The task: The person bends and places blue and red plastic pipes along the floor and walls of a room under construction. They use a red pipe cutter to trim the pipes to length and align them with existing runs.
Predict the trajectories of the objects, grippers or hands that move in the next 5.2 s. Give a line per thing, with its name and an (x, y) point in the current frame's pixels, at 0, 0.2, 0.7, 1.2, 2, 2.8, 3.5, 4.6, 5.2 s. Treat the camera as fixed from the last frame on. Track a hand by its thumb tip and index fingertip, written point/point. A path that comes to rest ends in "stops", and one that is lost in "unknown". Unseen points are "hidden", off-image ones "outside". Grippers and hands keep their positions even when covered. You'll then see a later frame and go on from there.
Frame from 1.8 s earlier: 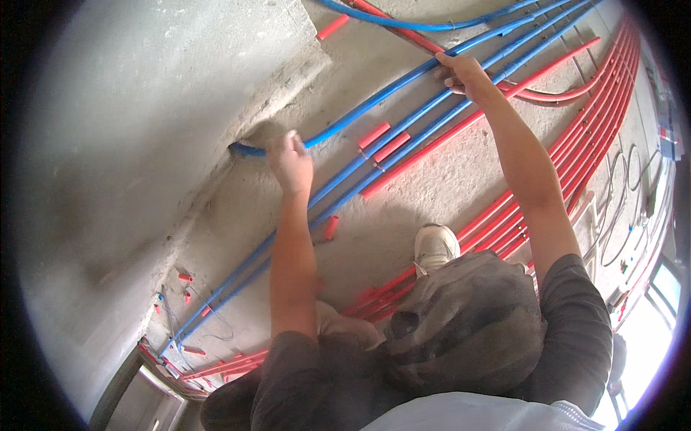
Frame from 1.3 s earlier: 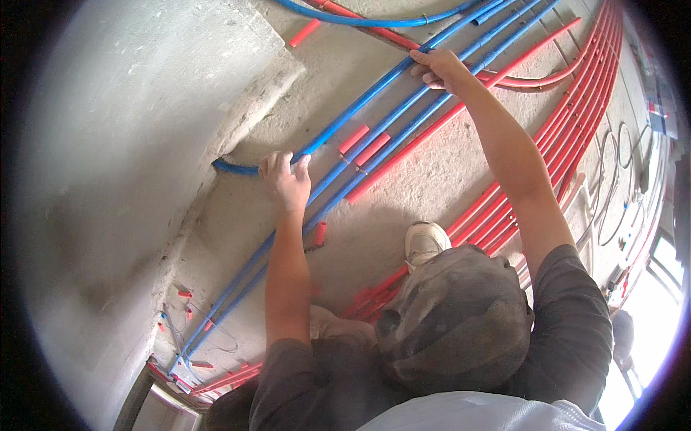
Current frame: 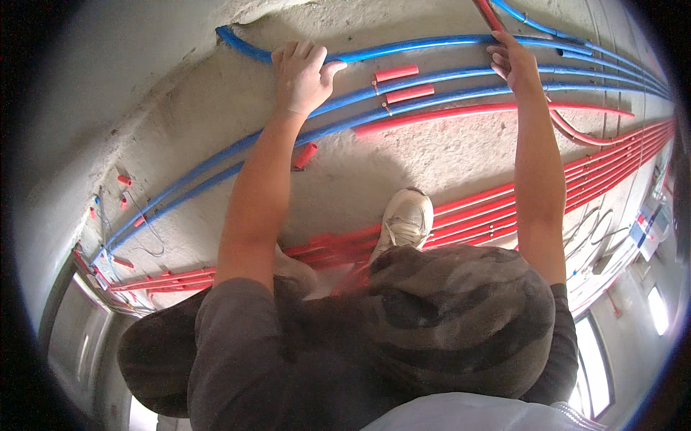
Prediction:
bent blue pipe: (394, 47) (395, 46) (389, 48) (397, 48) (395, 47) (394, 48) (398, 62) (403, 58) (393, 62)
short red pipe offcut: (396, 73) (396, 73) (396, 73) (396, 73) (387, 75) (414, 170) stops
left hand: (342, 62)/(323, 61) (339, 63)/(322, 61) (331, 67)/(315, 59) (336, 67)/(318, 60) (337, 64)/(322, 63) (337, 64)/(320, 63) (341, 79)/(328, 76) stops
right hand: (496, 32)/(493, 35) (494, 32)/(491, 37) (481, 28)/(480, 40) (486, 33)/(485, 42) (396, 86)/(388, 66) (482, 25)/(479, 39) (494, 40)/(495, 51) (491, 39)/(487, 49) (490, 38)/(493, 51)

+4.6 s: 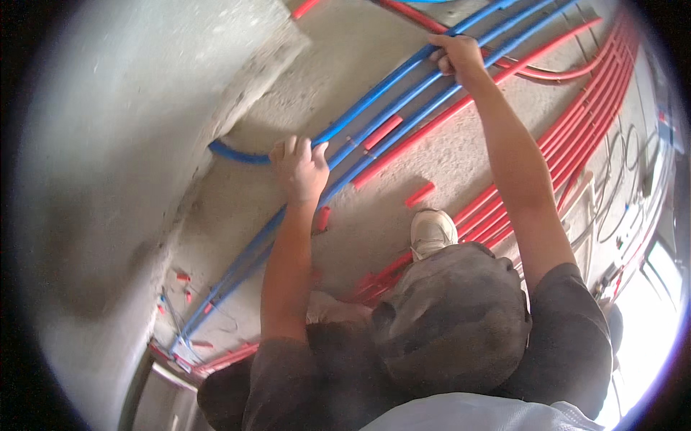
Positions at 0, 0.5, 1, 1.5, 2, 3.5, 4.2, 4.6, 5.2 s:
left hand: (323, 143)/(310, 150) (325, 146)/(313, 150) (322, 143)/(314, 146) (323, 145)/(314, 147) (319, 144)/(314, 141) (314, 145)/(308, 148) (321, 138)/(316, 140) (325, 135)/(318, 137) (320, 138)/(312, 136)
right hand: (429, 36)/(432, 46) (428, 35)/(438, 45) (429, 36)/(438, 44) (429, 36)/(439, 44) (430, 35)/(438, 42) (423, 41)/(428, 49) (433, 30)/(439, 34) (439, 27)/(444, 32) (435, 35)/(443, 49)

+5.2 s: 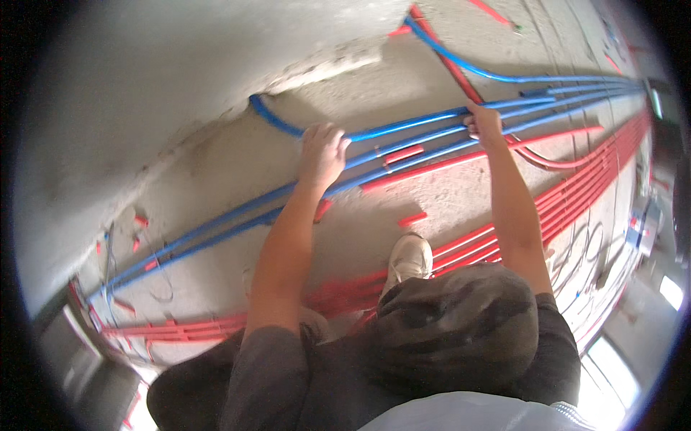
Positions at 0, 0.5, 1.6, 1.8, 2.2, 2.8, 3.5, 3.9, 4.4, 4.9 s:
bent blue pipe: (391, 127) (408, 123) (392, 128) (393, 127) (375, 126) (402, 121) (355, 120) (291, 177) (291, 177) hidden
left hand: (345, 140)/(339, 135) (338, 141)/(333, 136) (340, 146)/(335, 139) (343, 145)/(337, 138) (348, 141)/(343, 135) (344, 140)/(336, 131) (359, 135)/(352, 127) (270, 268)/(272, 266) outside outside
right hand: (463, 99)/(465, 112) (462, 98)/(460, 109) (449, 95)/(459, 113) (451, 94)/(462, 110) (458, 94)/(461, 111) (455, 102)/(453, 113) (447, 127)/(452, 136) (483, 201)/(492, 192) unknown

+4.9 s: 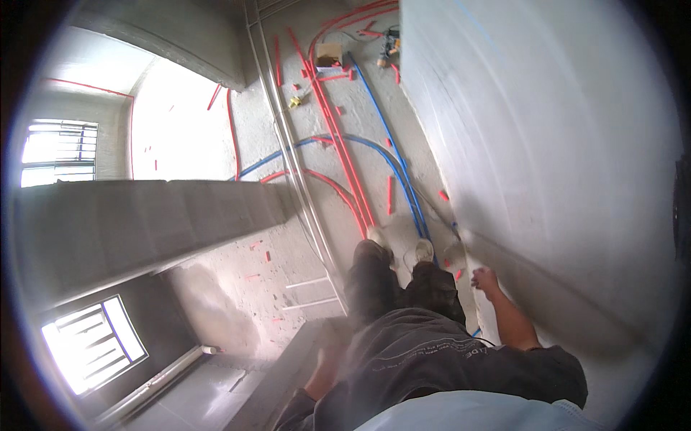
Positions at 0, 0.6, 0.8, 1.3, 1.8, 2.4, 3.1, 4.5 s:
left hand: (340, 329)/(338, 331) (231, 144)/(233, 149) (224, 110)/(223, 115) (255, 59)/(251, 62) outside outside (539, 22)/(535, 21) (606, 185)/(606, 186)
right hand: (472, 270)/(471, 274) (418, 169)/(420, 176) (403, 162)/(407, 164) (371, 51)/(370, 57) (316, 44)/(310, 51) outside/(461, 4) (467, 32)/(462, 33) (563, 56)/(564, 56)

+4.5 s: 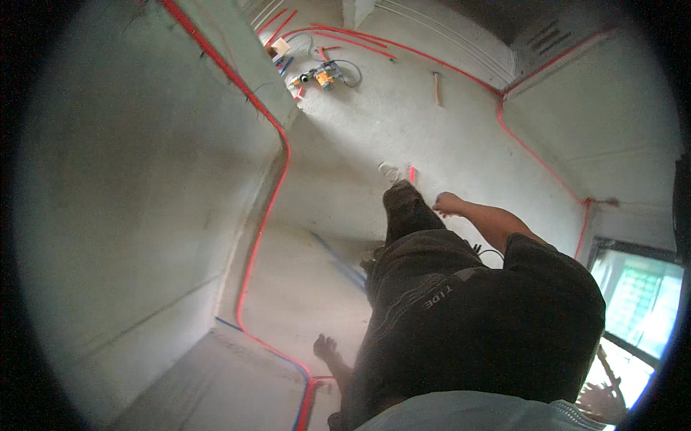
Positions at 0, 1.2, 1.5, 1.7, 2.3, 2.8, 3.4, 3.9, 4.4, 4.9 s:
red pipe cutter: (325, 51) (325, 51) (325, 51) (325, 51) (325, 51) (328, 53) (364, 28) (398, 0) outside (325, 16)
left hand: (319, 333)/(322, 336) (319, 138)/(319, 148) (415, 187)/(424, 192) (473, 180)/(472, 187) (435, 131)/(439, 133) (359, 103)/(362, 106) (465, 89)/(472, 96) (391, 71)/(393, 73) (421, 44)/(428, 44) (433, 65)/(436, 66)
right hand: (434, 209)/(440, 211) (443, 86)/(445, 90) (410, 48)/(415, 49) (390, 30)/(393, 32) (365, 33)/(369, 29) (331, 63)/(332, 51) (375, 31)/(377, 32) (408, 9)/(411, 9) (348, 2)/(348, 3) (336, 15)/(335, 15)

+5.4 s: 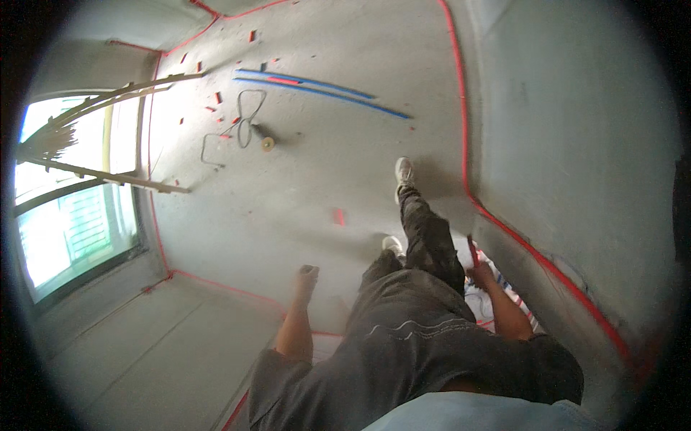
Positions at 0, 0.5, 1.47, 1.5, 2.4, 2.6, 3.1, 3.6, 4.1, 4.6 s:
red pipe cutter: (473, 252) (388, 99) (381, 20) (384, 17) (438, 6) (445, 12) (445, 12) (448, 13) (439, 11) outside
straight blue pipe: (308, 81) (308, 81) (338, 23) (341, 21) (376, 11) (370, 34) (363, 46) (354, 39) (359, 38) (358, 28)
left hand: (315, 269)/(315, 271) (322, 279)/(321, 282) (312, 58)/(308, 57) (319, 47)/(314, 43) (365, 8)/(361, 7) (365, 10)/(363, 9) (345, 14)/(344, 12) (337, 13)/(336, 11) (339, 11)/(339, 10) outside/(341, 1)
right hand: (466, 269)/(471, 269) (394, 118)/(401, 116) (396, 31)/(394, 27) (400, 28)/(398, 24) (443, 13)/(448, 11) (449, 16)/(454, 16) (452, 19)/(453, 16) (453, 20)/(457, 18) (447, 19)/(446, 14) outside

